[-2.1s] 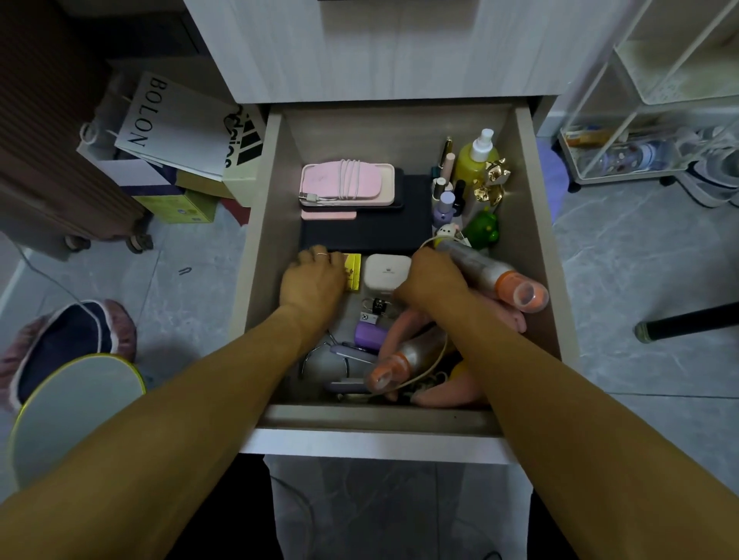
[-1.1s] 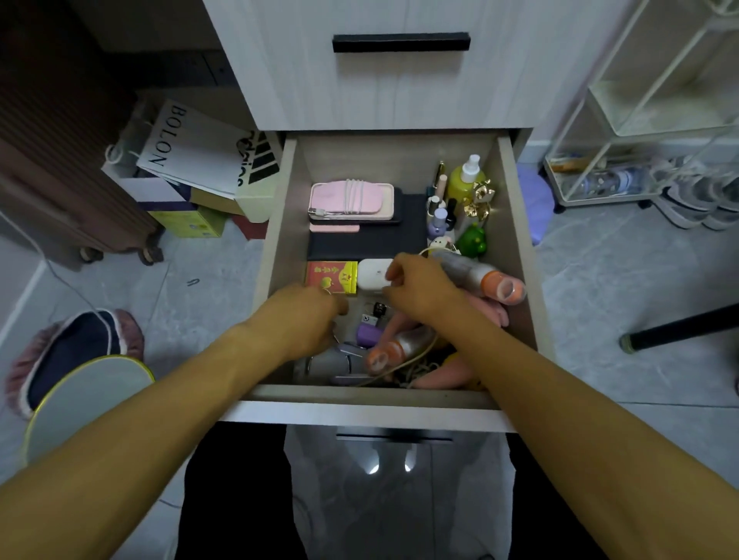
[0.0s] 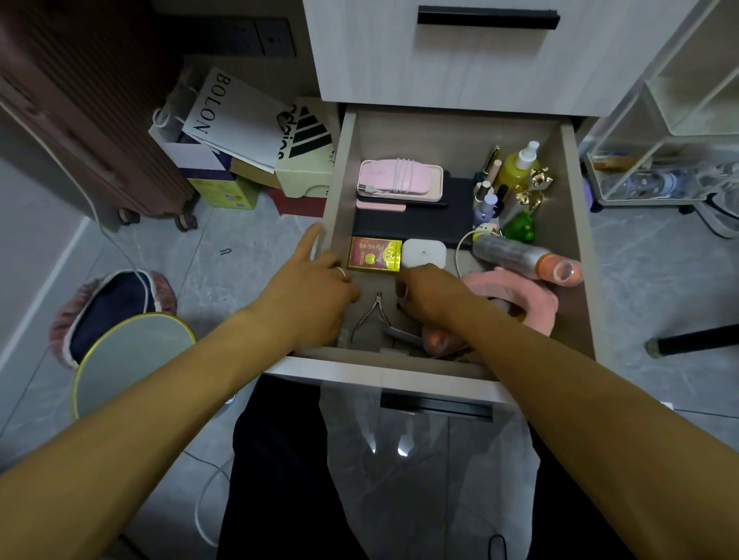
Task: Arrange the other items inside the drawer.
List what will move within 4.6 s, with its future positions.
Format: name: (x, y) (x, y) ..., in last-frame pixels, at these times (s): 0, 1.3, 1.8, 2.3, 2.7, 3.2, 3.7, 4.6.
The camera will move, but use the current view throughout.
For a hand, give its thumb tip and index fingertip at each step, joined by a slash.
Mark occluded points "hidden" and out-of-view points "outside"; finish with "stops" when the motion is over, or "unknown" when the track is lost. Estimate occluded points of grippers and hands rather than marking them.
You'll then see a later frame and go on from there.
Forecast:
small clear plastic case: hidden (354, 318) (352, 316) (354, 312) hidden hidden hidden (362, 248)
small clear case with yellow contents: hidden hidden hidden hidden (417, 271) (428, 271) (428, 267) (416, 252)
left hand: (340, 311)/(349, 298) (346, 316)/(358, 301) (348, 316)/(358, 300) (346, 314)/(353, 299) (353, 293)/(352, 277) (361, 284)/(365, 249) (366, 275)/(365, 256) (381, 292)/(384, 237)
right hand: (403, 301)/(403, 293) (371, 360)/(374, 341) (391, 342)/(379, 328) (388, 328)/(395, 325) (415, 263)/(417, 269) (427, 259)/(431, 259) (431, 263)/(432, 257) (424, 258)/(420, 233)

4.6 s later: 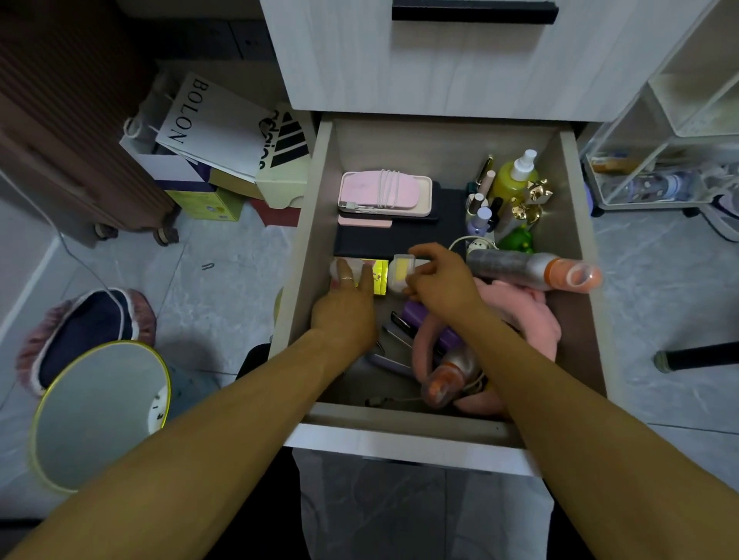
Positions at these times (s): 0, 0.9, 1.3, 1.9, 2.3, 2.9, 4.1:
pink plush headband: (510, 306) (510, 306) (510, 306) (510, 306) (510, 306) (510, 306) (420, 259)
small clear case with yellow contents: (402, 274) (402, 276) (397, 275) (371, 276) (373, 274) (374, 275) hidden
left hand: (365, 319)/(366, 258) (365, 320)/(364, 278) (358, 318)/(355, 264) (367, 315)/(359, 263) (364, 313)/(358, 268) (360, 314)/(351, 273) (376, 276)/(360, 277)
right hand: (411, 281)/(407, 253) (413, 285)/(405, 255) (402, 282)/(394, 258) (376, 282)/(384, 259) (368, 279)/(381, 256) (397, 284)/(397, 253) (493, 321)/(482, 305)

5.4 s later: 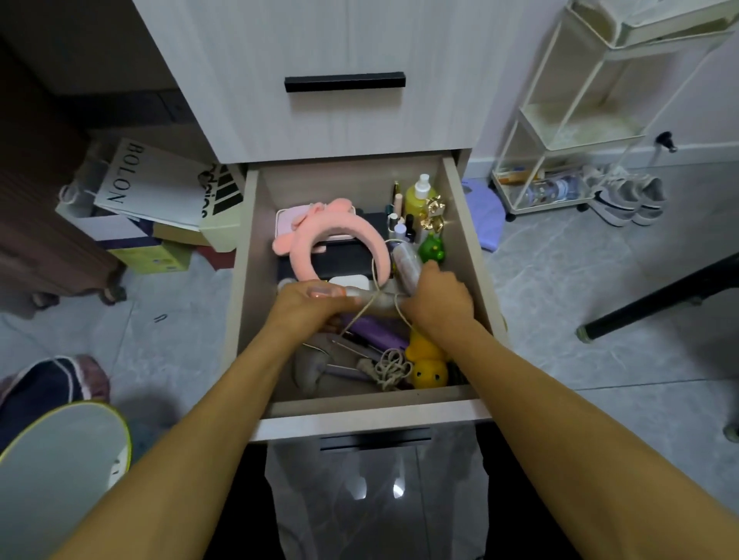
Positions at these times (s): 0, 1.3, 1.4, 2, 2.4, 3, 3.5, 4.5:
pink plush headband: (335, 225) (335, 225) (335, 225) (335, 225) (335, 225) (335, 225) (335, 225) (352, 247)
silver spray bottle with orange cap: (411, 271) (367, 268) stops
silver spray bottle with orange cap: (358, 300) (322, 276) stops
yellow duck toy: (426, 359) (423, 358) (421, 357) (420, 347) (418, 350) (401, 357) (418, 303) (415, 225)
lavender curling iron with bundled cord: (360, 372) (379, 367) (381, 366) (364, 355) (351, 323) (345, 337) (363, 352) (360, 380)
left hand: (361, 301)/(350, 297) (377, 376)/(395, 345) (369, 377)/(385, 341) (335, 363)/(341, 332) (339, 351)/(333, 328) (333, 366)/(320, 354) (326, 322)/(325, 315) (353, 253)/(359, 242)
right hand: (403, 297)/(426, 276) (434, 342)/(438, 347) (427, 347)/(439, 339) (406, 347)/(423, 329) (425, 333)/(425, 317) (398, 360)/(414, 328) (409, 321)/(428, 283) (403, 236)/(428, 220)

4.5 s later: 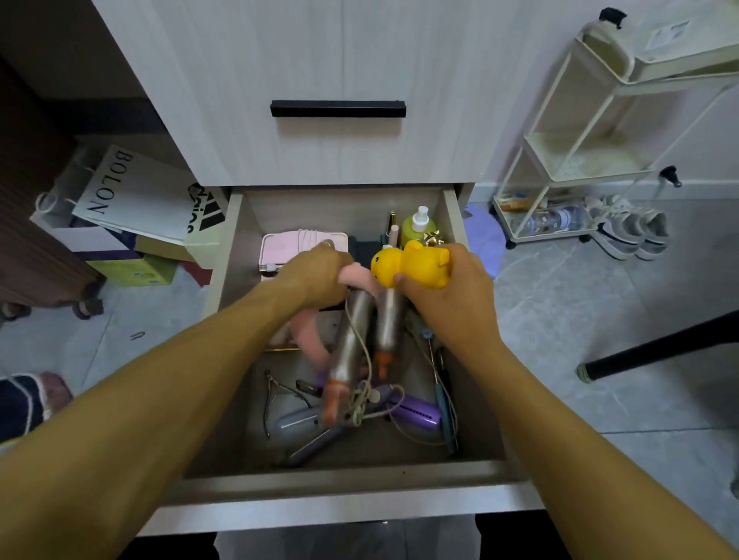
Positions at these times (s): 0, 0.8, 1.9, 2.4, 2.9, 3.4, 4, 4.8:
pink plush headband: (341, 283) (326, 320) (347, 320) (347, 320) (318, 331) (253, 390) stops
silver spray bottle with orange cap: (389, 323) (389, 323) (389, 323) (389, 323) (389, 323) (418, 373) (380, 372) (330, 347)
silver spray bottle with orange cap: (349, 346) (349, 346) (349, 346) (349, 346) (349, 346) (336, 357) (245, 387) (245, 387)
yellow duck toy: (411, 266) (381, 288) (372, 267) (369, 257) stops
left hand: (343, 288)/(350, 275) (334, 296)/(336, 268) (363, 292)/(366, 275) (360, 285)/(358, 264) (333, 346)/(332, 309) (342, 371)/(338, 342) (384, 388)/(404, 378) (353, 404)/(348, 385)
right hand: (397, 278)/(426, 261) (396, 276)/(396, 292) (380, 303)/(371, 291) (386, 298)/(375, 291) (408, 349)/(400, 339) (413, 386)/(430, 366) (415, 416)/(402, 409) (416, 427)/(417, 426)

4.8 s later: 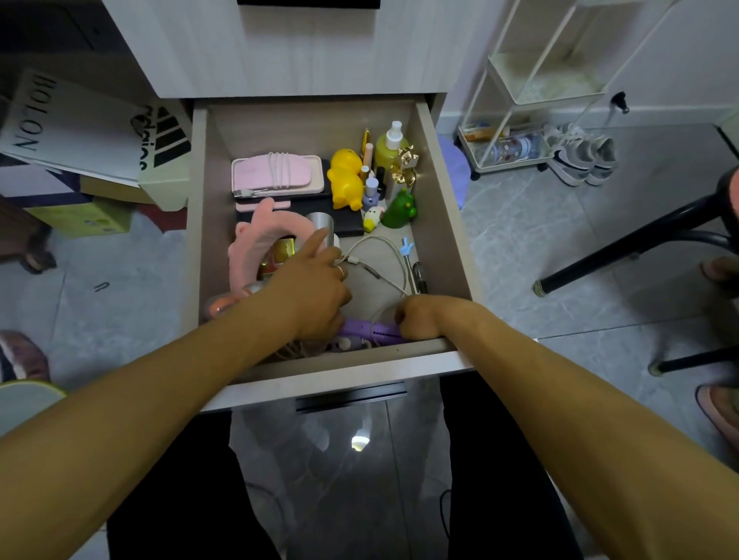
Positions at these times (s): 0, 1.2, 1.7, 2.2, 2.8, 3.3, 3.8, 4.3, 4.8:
pink plush headband: (263, 231) (238, 227) (219, 212) (208, 212) (209, 215) (210, 227) (222, 253) stops
silver spray bottle with orange cap: (320, 260) (270, 269) (270, 264) (272, 260) (275, 264) (276, 265) (278, 273) (283, 275) (284, 277)
purple hair straightener: (367, 331) (325, 259) (303, 248) (304, 246) (306, 246) (311, 248) (323, 267) (331, 269) (331, 265)
beige cable: (379, 248) (358, 296) (340, 254) (336, 238) (335, 238) (338, 248) (362, 218) (365, 258) (360, 256)
left hand: (346, 310)/(337, 297) (320, 278)/(299, 267) (315, 261)/(296, 241) (316, 254)/(303, 235) (317, 254)/(302, 235) (321, 262)/(303, 244) (339, 257)/(317, 255) (343, 272)/(321, 259) (344, 269)/(322, 258)
right hand: (402, 327)/(402, 329) (387, 303)/(379, 306) (345, 321)/(328, 312) (311, 317)/(313, 318) (295, 313)/(302, 304) (344, 309)/(350, 309) (411, 266)/(411, 266) (405, 275)/(404, 275) (405, 280)/(405, 280)

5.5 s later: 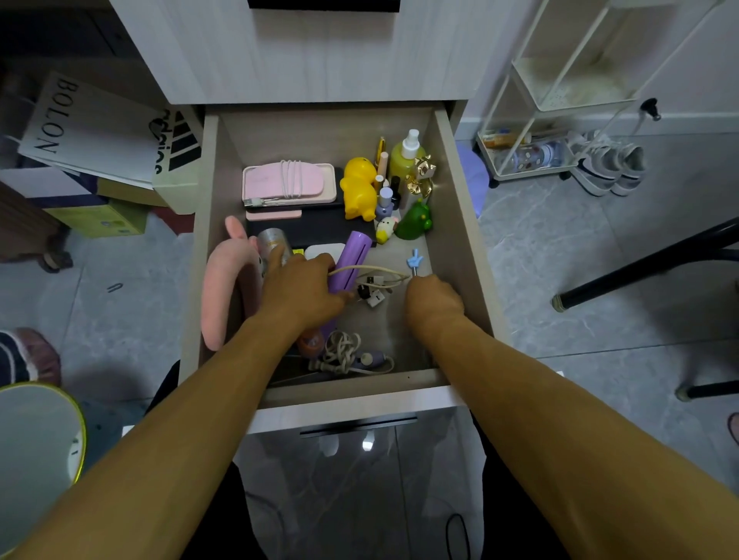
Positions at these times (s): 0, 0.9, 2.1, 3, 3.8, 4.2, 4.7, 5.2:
pink plush headband: (227, 266) (227, 266) (227, 266) (238, 265) (268, 302) stops
silver spray bottle with orange cap: (291, 291) (288, 291) (318, 296) (327, 278) (399, 307) (465, 343) (474, 305) (431, 276)
silver spray bottle with orange cap: hidden hidden hidden (279, 301) (228, 245) (240, 243) (381, 292) (392, 288)
purple hair straightener: (342, 279) (342, 286) (358, 286) (370, 317) stops
beige cable: (373, 272) (403, 344) (403, 344) (403, 344) hidden hidden hidden hidden
left hand: (353, 283)/(332, 272) (347, 291)/(333, 275) (307, 305)/(308, 296) (263, 326)/(275, 279) (212, 241)/(173, 195) (228, 228)/(174, 159) (362, 269)/(348, 228) (397, 251)/(392, 247)
right hand: (421, 296)/(421, 293) (416, 307)/(417, 286) (338, 235)/(352, 231) (351, 297)/(321, 275) (356, 295)/(387, 286) (396, 330)/(432, 299) (436, 279)/(457, 272) (409, 259)/(438, 252)

